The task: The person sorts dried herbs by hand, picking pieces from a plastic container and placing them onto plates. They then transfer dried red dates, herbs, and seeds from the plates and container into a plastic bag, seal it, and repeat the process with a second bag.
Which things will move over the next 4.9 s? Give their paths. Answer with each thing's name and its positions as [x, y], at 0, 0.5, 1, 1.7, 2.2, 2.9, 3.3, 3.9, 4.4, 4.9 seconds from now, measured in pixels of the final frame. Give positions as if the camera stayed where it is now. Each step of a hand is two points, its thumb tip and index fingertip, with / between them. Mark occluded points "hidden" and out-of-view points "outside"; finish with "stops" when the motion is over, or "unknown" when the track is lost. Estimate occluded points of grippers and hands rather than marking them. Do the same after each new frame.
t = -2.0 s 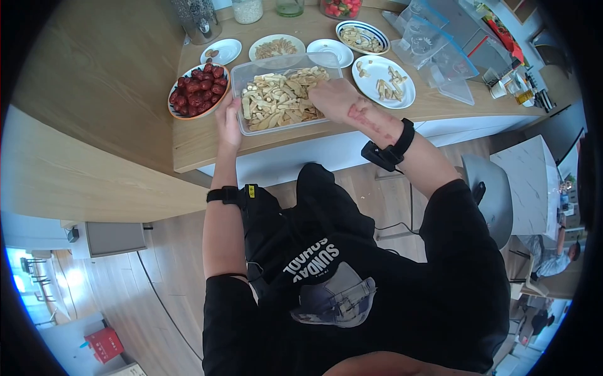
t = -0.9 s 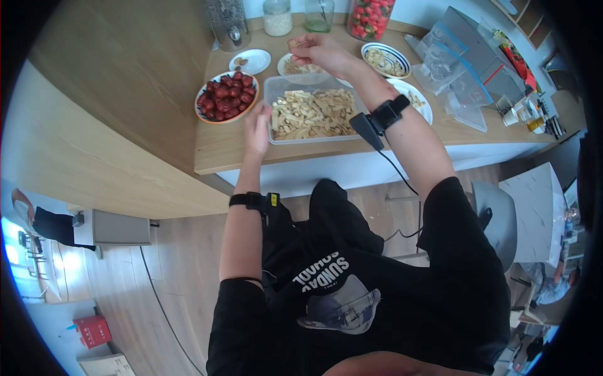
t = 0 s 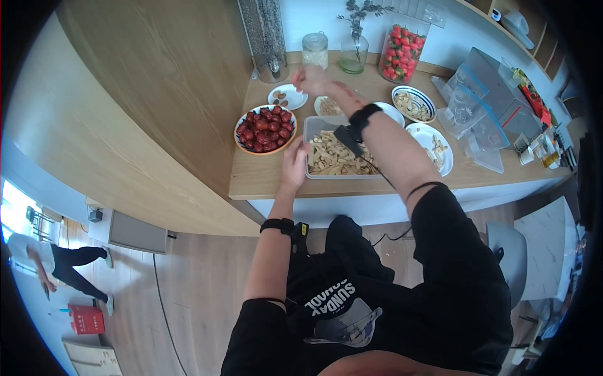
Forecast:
long pale herb slice: hidden hidden hidden hidden hidden hidden hidden hidden [322, 162] [394, 111]
right hand: [298, 88]/[296, 86] [368, 158]/[365, 147] [359, 163]/[359, 150] [367, 149]/[367, 143] [369, 160]/[377, 154] [343, 134]/[339, 130] [353, 139]/[343, 132] [336, 165]/[336, 150] [323, 168]/[325, 161] [405, 121]/[401, 120]

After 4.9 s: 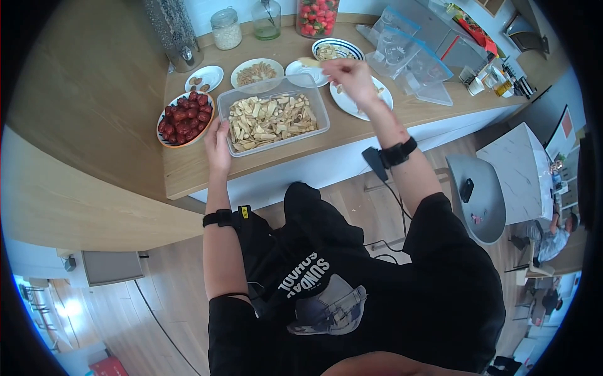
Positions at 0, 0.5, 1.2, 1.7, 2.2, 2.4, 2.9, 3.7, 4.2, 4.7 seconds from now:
pale oblong herb slice: hidden hidden hidden hidden hidden hidden hidden hidden [271, 110] [291, 89]
right hand: [324, 69]/[320, 68] [323, 75]/[323, 76] [320, 106]/[313, 98] [321, 107]/[315, 96] [302, 102]/[293, 91] [301, 110]/[291, 104] [330, 77]/[325, 73] [293, 112]/[285, 107] [274, 113]/[270, 110] [291, 95]/[284, 92]

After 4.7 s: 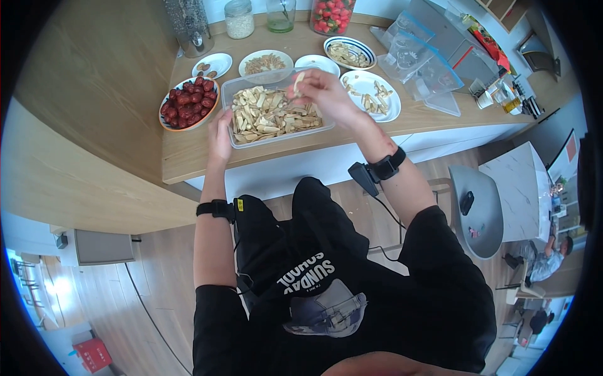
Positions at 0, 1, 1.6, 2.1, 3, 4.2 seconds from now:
pale oblong herb slice: [299, 82] [375, 82] [369, 86] [376, 84] [367, 88] [332, 49]
right hand: [298, 87]/[291, 84] [378, 78]/[371, 78] [371, 78]/[365, 80] [378, 78]/[372, 80] [363, 95]/[365, 85] [339, 50]/[343, 43]

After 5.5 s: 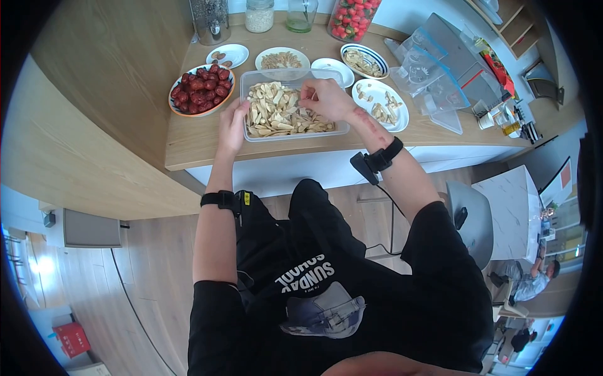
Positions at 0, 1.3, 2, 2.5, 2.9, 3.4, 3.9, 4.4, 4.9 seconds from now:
right hand: [304, 104]/[305, 99] [302, 117]/[300, 116] [305, 111]/[306, 108] [300, 114]/[300, 111] [299, 116]/[297, 114] [298, 120]/[296, 115] [295, 119]/[291, 115] [309, 94]/[306, 95] [353, 55]/[344, 54]

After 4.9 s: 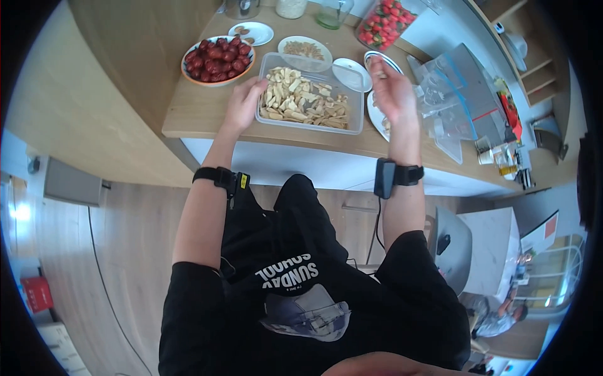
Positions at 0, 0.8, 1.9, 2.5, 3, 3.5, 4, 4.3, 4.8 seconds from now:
left hand: [263, 82]/[266, 82] [263, 81]/[267, 79] [266, 80]/[266, 72] [269, 82]/[260, 70] [269, 84]/[259, 73] stops
right hand: [382, 63]/[373, 59] [375, 79]/[365, 77] [360, 102]/[356, 92] [345, 90]/[341, 89] [342, 85]/[338, 83] [335, 94]/[333, 91] [332, 105]/[328, 101] [329, 102]/[328, 100] [327, 81]/[319, 83]

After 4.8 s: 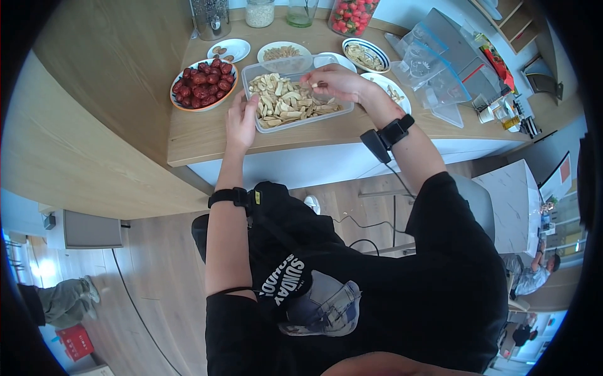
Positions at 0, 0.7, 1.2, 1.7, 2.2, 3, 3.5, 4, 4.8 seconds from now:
thin pale herb strip: hidden hidden hidden [321, 80] [361, 54] hidden hidden hidden hidden
right hand: [310, 80]/[303, 83] [313, 82]/[313, 88] [318, 109]/[322, 105] [324, 71]/[326, 76] [361, 49]/[361, 53] [354, 57]/[348, 59] [278, 122]/[275, 114] [284, 114]/[275, 107] [294, 109]/[291, 107]

